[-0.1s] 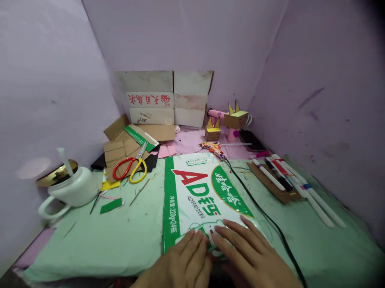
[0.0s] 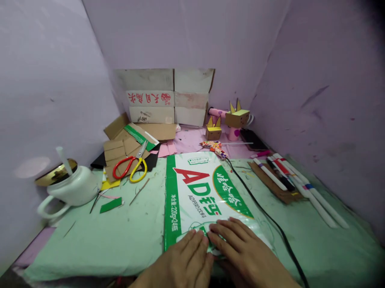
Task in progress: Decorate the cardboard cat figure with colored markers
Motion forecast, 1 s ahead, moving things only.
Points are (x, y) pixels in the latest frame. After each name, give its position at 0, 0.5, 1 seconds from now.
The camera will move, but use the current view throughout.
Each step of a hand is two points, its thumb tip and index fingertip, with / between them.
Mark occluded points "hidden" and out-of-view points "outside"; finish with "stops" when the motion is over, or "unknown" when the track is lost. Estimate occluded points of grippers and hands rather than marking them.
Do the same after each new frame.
cardboard sheet with one green-and-white printed side: (206, 200) (207, 196) (204, 191)
left hand: (225, 261)/(230, 256) (210, 249)/(219, 242) (210, 231)/(217, 235)
right hand: (243, 248)/(224, 235) (241, 241)/(223, 232) (243, 225)/(240, 232)

